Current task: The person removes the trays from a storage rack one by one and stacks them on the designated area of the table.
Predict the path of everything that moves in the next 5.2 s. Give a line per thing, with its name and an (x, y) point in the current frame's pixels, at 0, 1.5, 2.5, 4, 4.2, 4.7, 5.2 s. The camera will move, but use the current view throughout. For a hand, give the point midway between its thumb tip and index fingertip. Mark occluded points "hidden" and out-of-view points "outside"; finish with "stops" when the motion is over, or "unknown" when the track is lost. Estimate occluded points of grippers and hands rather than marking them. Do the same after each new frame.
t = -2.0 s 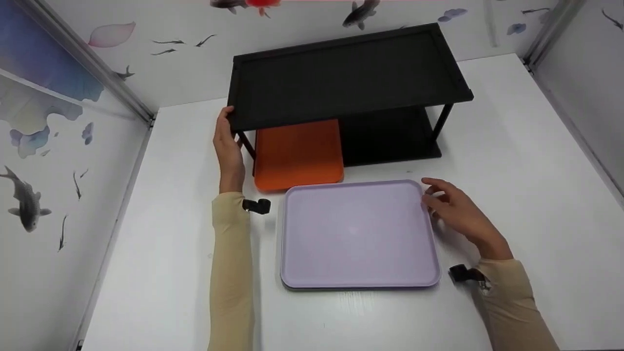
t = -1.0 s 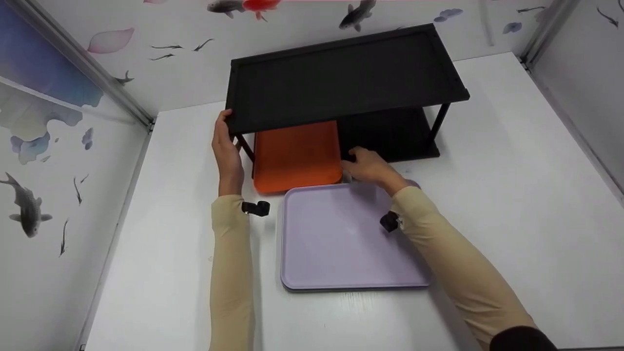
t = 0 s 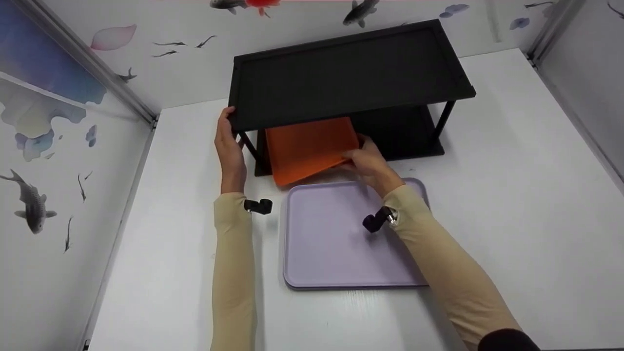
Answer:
orange plastic tray: (307, 137) (342, 127) (389, 135) (408, 155) (408, 155) (406, 160) (404, 163)
right hand: (350, 146) (398, 138) (455, 151) (486, 157) stops

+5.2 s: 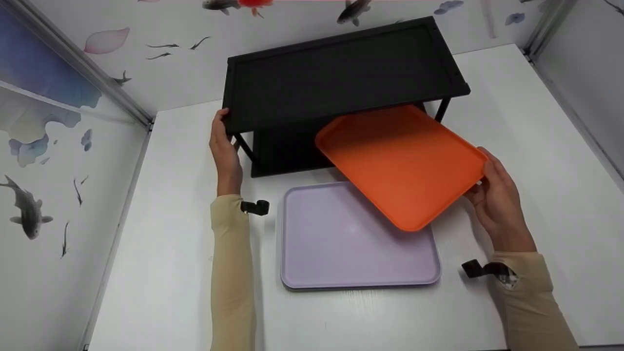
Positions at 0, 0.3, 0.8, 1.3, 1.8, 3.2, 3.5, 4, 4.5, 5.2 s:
orange plastic tray: (400, 162) (399, 164) (397, 167) (396, 169) (395, 171) (393, 179) (393, 182) (392, 188) (391, 191) (391, 194)
right hand: (482, 155) (481, 155) (480, 155) (481, 155) (480, 156) (477, 157) (477, 157) (474, 161) stops

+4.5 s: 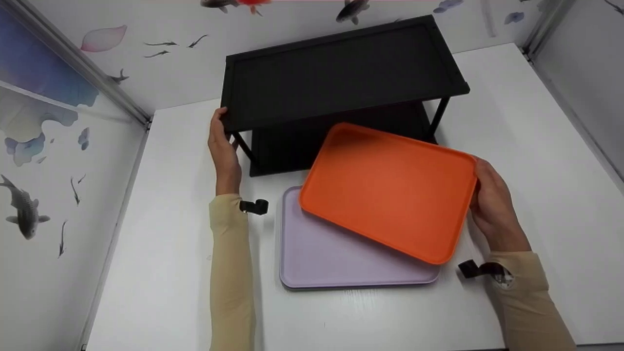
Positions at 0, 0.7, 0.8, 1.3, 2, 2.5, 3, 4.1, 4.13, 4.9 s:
orange plastic tray: (390, 190) (390, 193) (390, 194) (389, 197) (388, 200) (387, 205) (386, 210) (383, 218) (383, 218) (381, 222)
right hand: (471, 161) (469, 161) (469, 161) (467, 162) (466, 163) (463, 164) (459, 166) (451, 169) (451, 169) (447, 171)

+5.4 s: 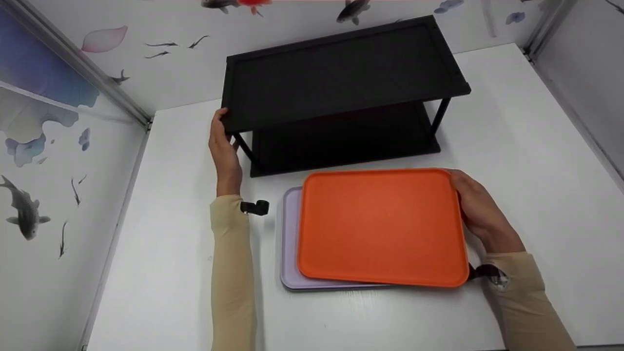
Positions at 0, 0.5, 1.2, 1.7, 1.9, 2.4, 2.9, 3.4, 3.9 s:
orange plastic tray: (381, 226) (378, 227) (369, 229) (365, 229) (364, 229) (361, 228) stops
right hand: (444, 174) (441, 177) (433, 183) (431, 185) (430, 185) (429, 189) (427, 193) stops

